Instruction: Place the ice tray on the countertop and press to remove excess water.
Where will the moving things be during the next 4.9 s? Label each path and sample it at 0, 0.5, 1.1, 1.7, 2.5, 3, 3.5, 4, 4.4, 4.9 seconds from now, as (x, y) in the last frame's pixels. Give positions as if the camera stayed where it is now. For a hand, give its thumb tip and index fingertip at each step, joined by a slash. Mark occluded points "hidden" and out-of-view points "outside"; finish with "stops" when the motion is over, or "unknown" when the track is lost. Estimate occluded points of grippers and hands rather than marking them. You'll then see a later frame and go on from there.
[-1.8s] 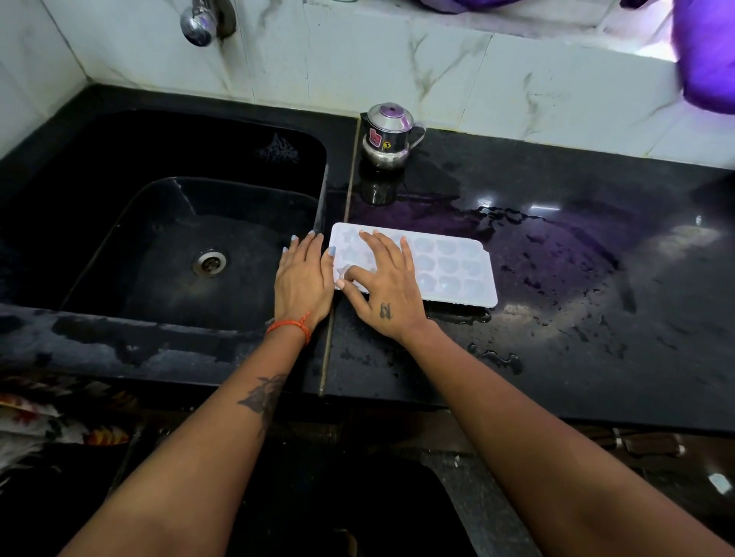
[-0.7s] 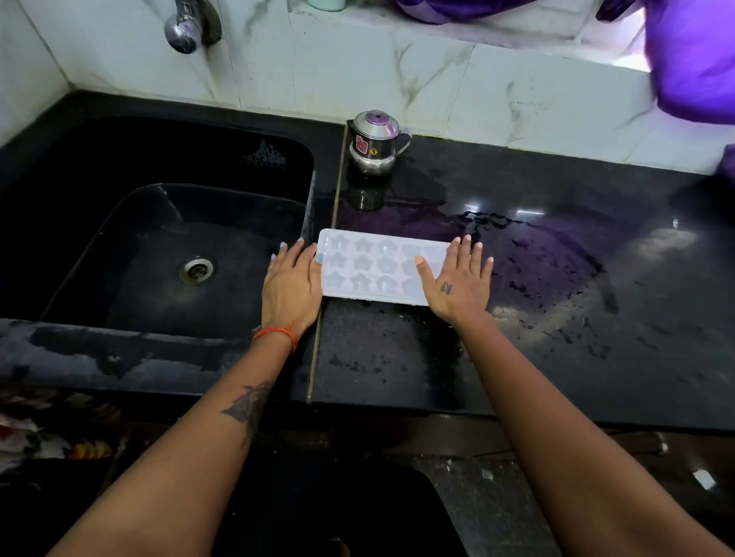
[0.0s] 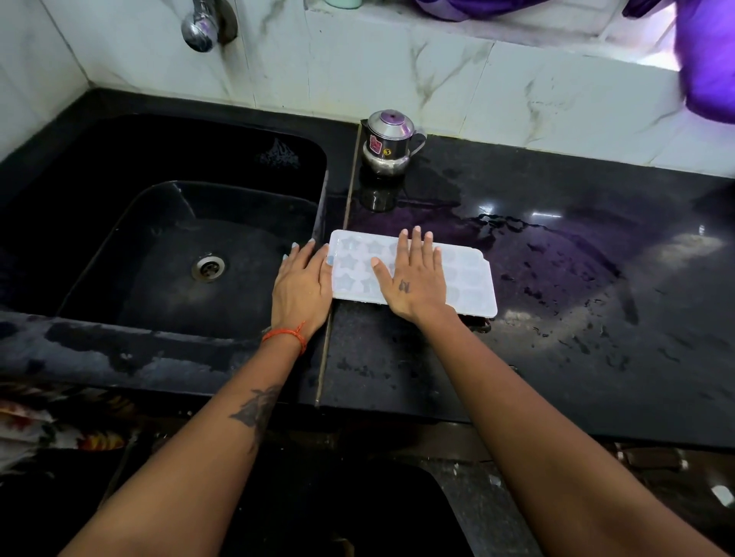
right hand: (376, 259)/(407, 230) (334, 261)/(339, 230) (347, 297)/(337, 263) (422, 305)/(427, 275) (438, 269)/(476, 249) (387, 258)/(428, 233) (332, 258)/(340, 229) (334, 286)/(340, 252) (364, 296)/(358, 262) (438, 310)/(428, 271)

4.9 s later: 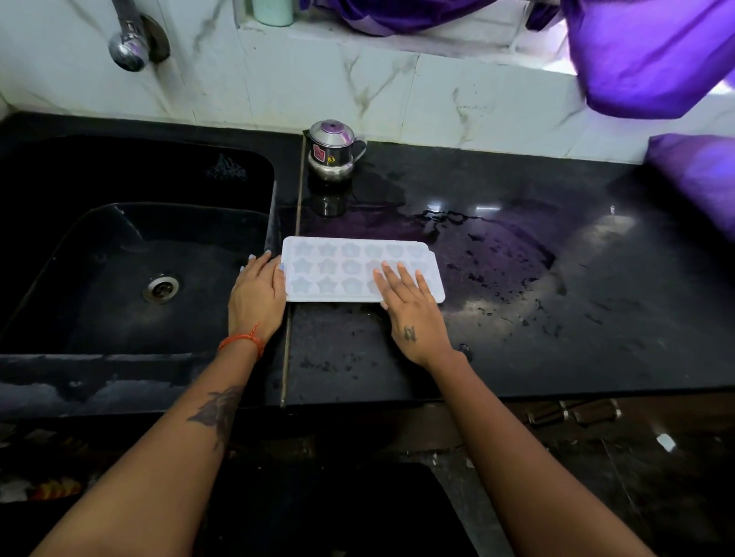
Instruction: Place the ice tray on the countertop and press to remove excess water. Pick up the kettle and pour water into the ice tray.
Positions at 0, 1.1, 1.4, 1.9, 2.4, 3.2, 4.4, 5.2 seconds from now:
white plastic ice tray: (362, 270) (361, 270) (348, 269) (264, 238) (196, 213) (181, 207) (168, 210) (154, 215)
left hand: (276, 267)/(279, 255) (280, 269)/(280, 261) (271, 265)/(268, 264) (182, 244)/(187, 250) (120, 231)/(125, 236) (126, 246)/(129, 247) (123, 258)/(118, 256) (122, 267)/(109, 264)
right hand: (392, 302)/(379, 266) (420, 276)/(426, 274) (413, 270)/(415, 262) (336, 231)/(339, 221) (259, 203)/(266, 188) (232, 186)/(239, 166) (214, 188)/(212, 166) (205, 191)/(200, 175)

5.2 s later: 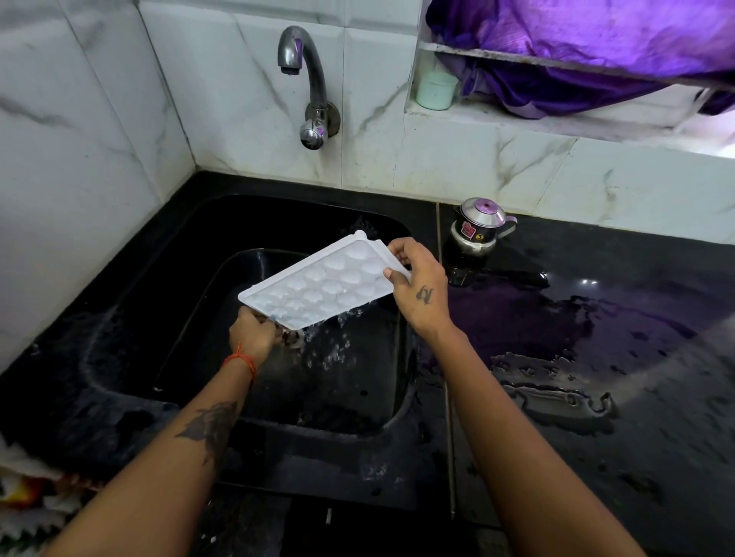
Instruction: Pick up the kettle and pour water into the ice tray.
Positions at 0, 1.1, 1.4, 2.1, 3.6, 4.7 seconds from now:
white plastic ice tray: (323, 284) (312, 274) (311, 272) (354, 312) (540, 376) (539, 375)
left hand: (272, 320)/(261, 315) (251, 303)/(239, 297) (246, 298)/(235, 290) (275, 327)/(277, 319) (460, 361)/(447, 352) (486, 251)/(449, 232)
right hand: (386, 274)/(386, 259) (395, 271)/(392, 264) (398, 272)/(395, 266) (421, 303)/(424, 290) (624, 382)/(618, 381) (575, 247)/(571, 248)

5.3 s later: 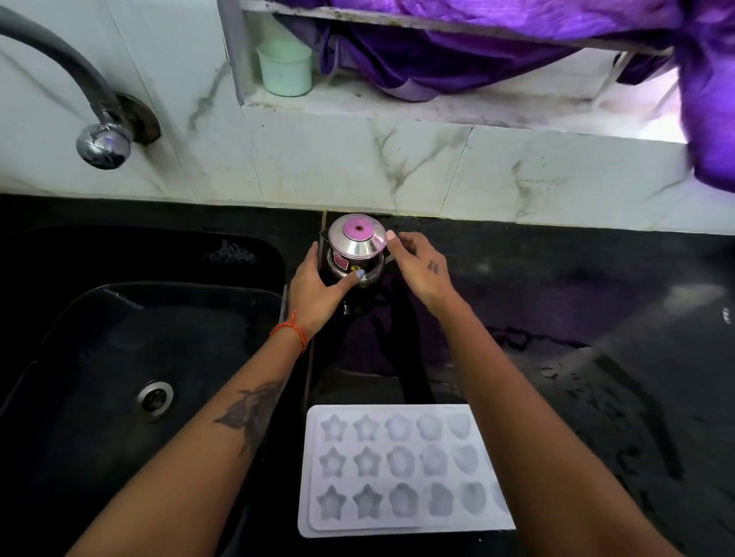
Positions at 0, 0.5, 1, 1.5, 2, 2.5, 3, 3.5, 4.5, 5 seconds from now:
small steel kettle with lid: (357, 249) (363, 257) (390, 304) (424, 382) (433, 437) (430, 455) (420, 453) (444, 452) (466, 457) (491, 459)
left hand: (362, 273)/(319, 241) (375, 277)/(346, 246) (405, 330)/(375, 287) (444, 416)/(402, 356) (445, 459)/(413, 416) (434, 473)/(412, 440) (429, 472)/(402, 436) (454, 475)/(415, 424) (474, 476)/(433, 422) (498, 484)/(475, 448)
right hand: (389, 232)/(395, 236) (380, 247)/(393, 265) (412, 283)/(424, 308) (450, 352)/(464, 379) (458, 410)/(479, 435) (438, 431)/(469, 448) (437, 429)/(467, 456) (472, 438)/(485, 448) (502, 458)/(502, 448) (516, 436)/(536, 455)

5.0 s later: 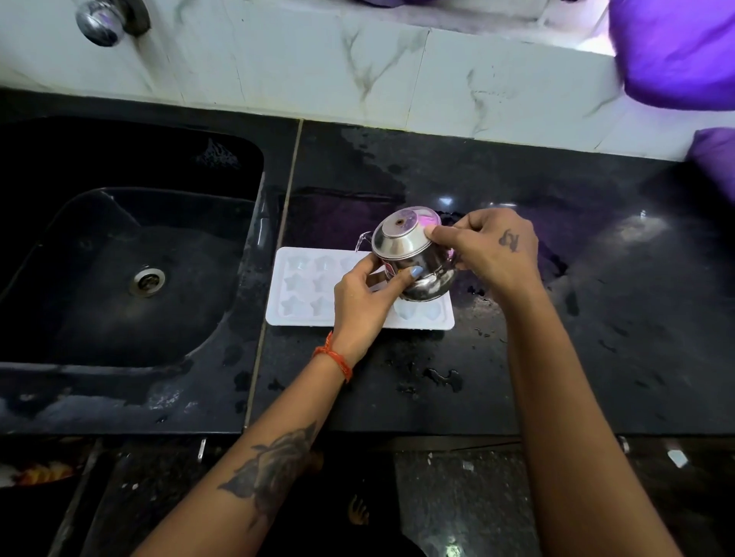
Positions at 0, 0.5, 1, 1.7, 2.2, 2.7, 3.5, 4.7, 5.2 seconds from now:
small steel kettle with lid: (412, 254) (423, 254) (431, 257) (447, 264) (455, 266) (468, 267) (477, 271) (495, 274) (499, 274)
left hand: (416, 272)/(403, 254) (432, 269)/(413, 254) (435, 270)/(417, 250) (454, 279)/(439, 267) (464, 281)/(442, 259) (476, 283)/(452, 267) (471, 289)/(463, 278) (493, 294)/(478, 281) (509, 291)/(483, 275)
right hand: (426, 223)/(443, 244) (436, 223)/(452, 245) (449, 231)/(459, 250) (461, 233)/(475, 255) (473, 242)/(487, 264) (490, 240)/(503, 261) (496, 240)/(508, 260) (518, 246)/(526, 263) (524, 247)/(530, 267)

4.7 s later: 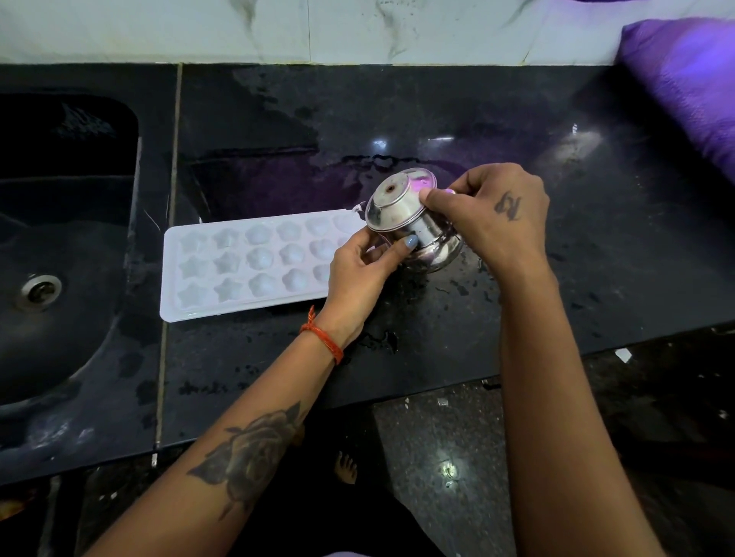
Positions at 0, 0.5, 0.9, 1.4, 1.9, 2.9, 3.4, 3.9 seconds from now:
small steel kettle with lid: (413, 219) (416, 219) (403, 214) (305, 237) (240, 256) (264, 252) (281, 253) (280, 252)
left hand: (414, 243)/(401, 229) (426, 238)/(404, 223) (413, 235)/(389, 212) (314, 259)/(296, 234) (245, 276)/(243, 259) (271, 272)/(267, 250) (286, 275)/(284, 263) (291, 271)/(281, 252)
right hand: (429, 183)/(442, 201) (437, 184)/(448, 205) (426, 179)/(438, 202) (316, 197)/(337, 216) (237, 215)/(260, 229) (263, 209)/(290, 229) (277, 214)/(304, 226) (285, 211)/(309, 229)

